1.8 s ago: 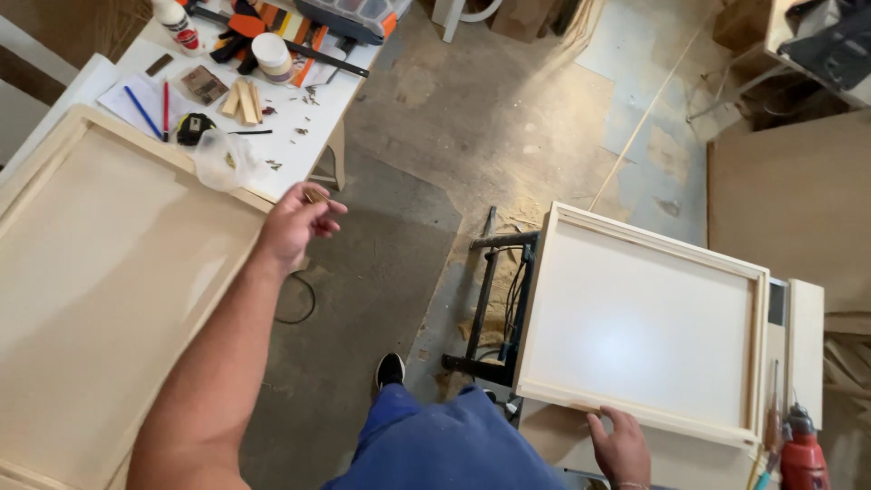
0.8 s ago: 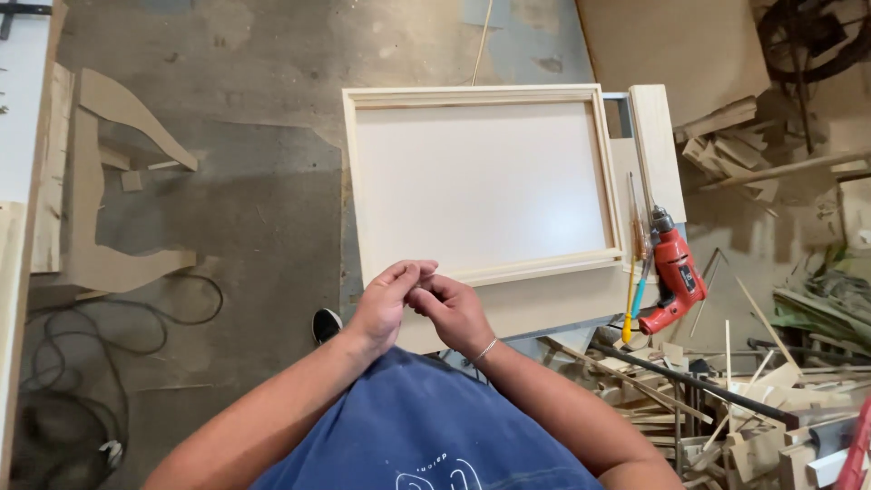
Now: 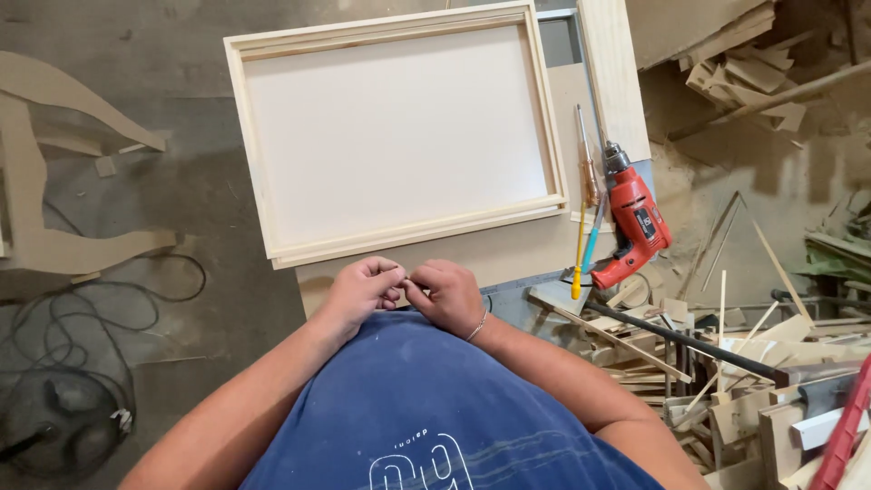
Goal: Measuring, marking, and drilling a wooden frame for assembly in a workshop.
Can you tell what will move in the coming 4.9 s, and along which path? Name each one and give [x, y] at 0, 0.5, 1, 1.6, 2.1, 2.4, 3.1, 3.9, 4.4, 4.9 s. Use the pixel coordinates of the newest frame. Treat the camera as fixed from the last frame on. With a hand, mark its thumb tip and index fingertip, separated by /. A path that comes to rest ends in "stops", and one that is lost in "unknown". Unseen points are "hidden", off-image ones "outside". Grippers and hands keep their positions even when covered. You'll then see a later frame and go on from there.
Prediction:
small brass hinge: hidden hidden [408, 277] [435, 272] [414, 274] [407, 277] [429, 273] [454, 269] stops
small brass hinge: hidden hidden hidden hidden hidden hidden hidden [388, 287] [405, 287] [407, 285]
left hand: [402, 273]/[402, 275] [406, 275]/[408, 275] [400, 278]/[404, 281] [385, 286]/[389, 284] [404, 283]/[412, 265] [408, 286]/[401, 278] [417, 281]/[416, 278] [387, 287]/[390, 286] [401, 285]/[405, 285] [399, 286]/[400, 285]
right hand: [406, 282]/[417, 291] [399, 289]/[398, 264] [397, 301]/[399, 260] [434, 283]/[439, 279] [419, 283]/[420, 274] [415, 276]/[415, 280] [411, 275]/[412, 279] [417, 308]/[420, 305] [411, 287]/[409, 283] [411, 287]/[413, 283]

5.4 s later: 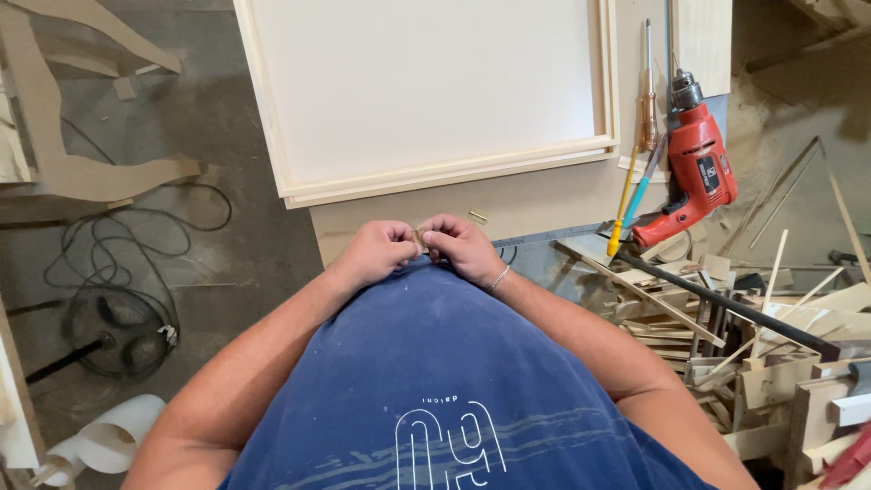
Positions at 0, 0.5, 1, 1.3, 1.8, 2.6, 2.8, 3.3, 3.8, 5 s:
small brass hinge: [478, 215] [478, 215] [478, 215] [478, 215] [478, 215] [478, 215] [471, 220] [483, 210] [485, 207] [536, 201]
small brass hinge: [418, 241] [412, 238] [416, 239] [417, 239] [414, 239] [418, 242] [406, 236] [406, 231] [401, 231] [388, 232]
left hand: [415, 252]/[415, 252] [411, 244]/[411, 238] [410, 250]/[413, 246] [410, 245]/[413, 242] [409, 243]/[412, 242] [410, 242]/[412, 240] [400, 239]/[402, 237] [402, 234]/[401, 236] [395, 229]/[396, 230] [383, 233]/[384, 233]
right hand: [424, 236]/[422, 231] [419, 239]/[417, 242] [421, 246]/[419, 244] [420, 246]/[420, 243] [417, 248]/[418, 248] [418, 257]/[420, 258] [463, 232]/[468, 222] [482, 219]/[494, 221] [489, 226]/[484, 200] [520, 206]/[544, 198]

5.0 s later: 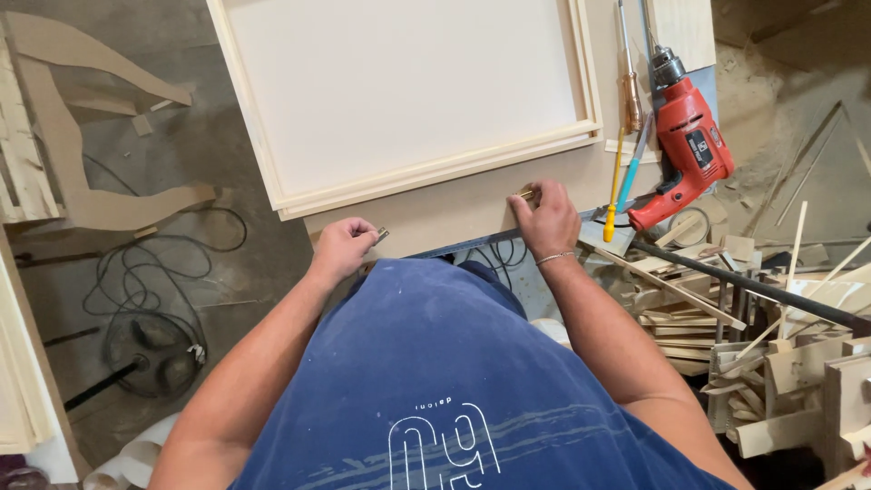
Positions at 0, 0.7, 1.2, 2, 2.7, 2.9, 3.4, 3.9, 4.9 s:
small brass hinge: [380, 235] [382, 238] [383, 235] [429, 246] [445, 266] [444, 262] [439, 257] [427, 255] [355, 232]
left hand: [375, 237]/[376, 237] [375, 240]/[380, 238] [376, 238]/[380, 236] [421, 250]/[425, 248] [438, 271]/[441, 272] [437, 265]/[439, 266] [434, 261]/[432, 263] [423, 263]/[430, 254] [341, 233]/[335, 231]
right hand: [509, 199]/[532, 189] [509, 198]/[533, 189] [510, 198]/[533, 189] [437, 244]/[435, 246] [447, 265]/[449, 265] [449, 265]/[452, 261] [444, 257]/[444, 259] [430, 265]/[433, 271] [554, 190]/[553, 178]

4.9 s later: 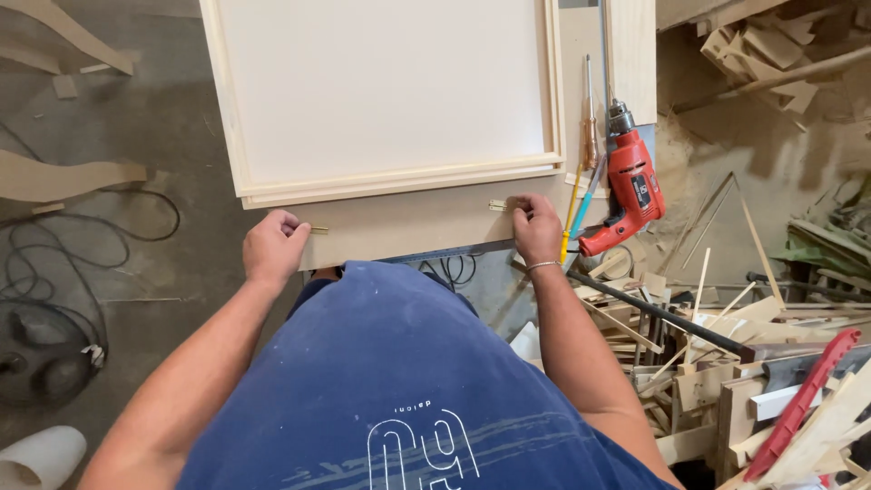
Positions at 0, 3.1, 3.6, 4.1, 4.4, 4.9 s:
black and yellow tape measure: hidden outside outside outside [93, 219] [302, 310]
red pencil: hidden outside outside outside [96, 194] [315, 295]
left hand: [306, 228]/[298, 226] outside outside outside [99, 218]/[78, 213] [308, 302]/[310, 293]

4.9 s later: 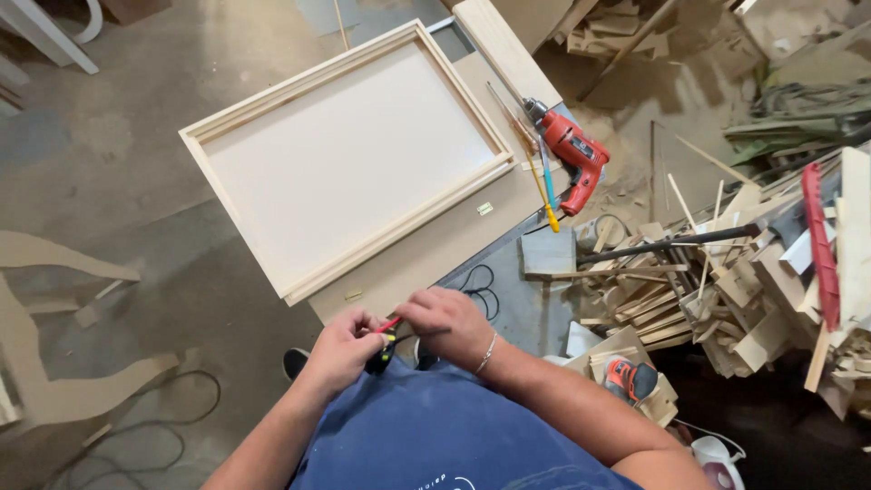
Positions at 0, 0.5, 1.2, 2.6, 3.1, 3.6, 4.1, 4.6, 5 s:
black and yellow tape measure: [381, 353] [412, 301] [401, 262] [382, 254] stops
red pencil: [388, 327] [462, 318] [404, 288] [531, 152] [528, 153] [529, 150] [540, 134] [506, 156] [503, 159]
left hand: [383, 342]/[381, 336] [388, 284]/[403, 270] [382, 251]/[387, 256] [396, 246]/[393, 256] [391, 248]/[387, 257] stops
right hand: [414, 315]/[399, 317] [444, 326]/[440, 300] [401, 281]/[410, 264] [515, 165]/[518, 162] [516, 167]/[519, 165] [519, 162]/[520, 162] [532, 131]/[520, 149] [488, 168]/[486, 171] [489, 171]/[487, 174]

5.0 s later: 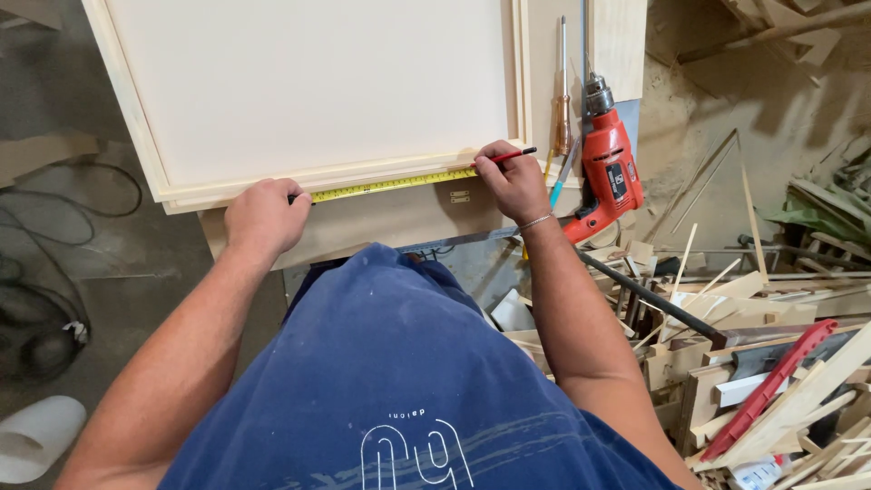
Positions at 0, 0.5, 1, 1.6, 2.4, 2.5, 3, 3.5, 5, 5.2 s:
black and yellow tape measure: [291, 199] [291, 198] [292, 198] [301, 263] [127, 281] [116, 275] [141, 259] [130, 240] [116, 238] [117, 239]
red pencil: [505, 158] [503, 158] [507, 158] [599, 172] [427, 198] [397, 205] [238, 224] [262, 199] [294, 201] [292, 204]
left hand: [304, 199]/[301, 201] [305, 199]/[300, 203] [306, 201]/[303, 203] [319, 246]/[319, 245] [142, 263]/[149, 263] [130, 253]/[138, 254] [148, 238]/[158, 242] [123, 224]/[134, 231] stops
right hand: [481, 161]/[477, 162] [478, 161]/[475, 162] [481, 160]/[477, 160] [585, 150]/[572, 156] [415, 205]/[405, 204] [386, 211]/[379, 210] [217, 245]/[222, 230] [240, 210]/[242, 198] [262, 202]/[262, 197] [259, 204]/[261, 199]

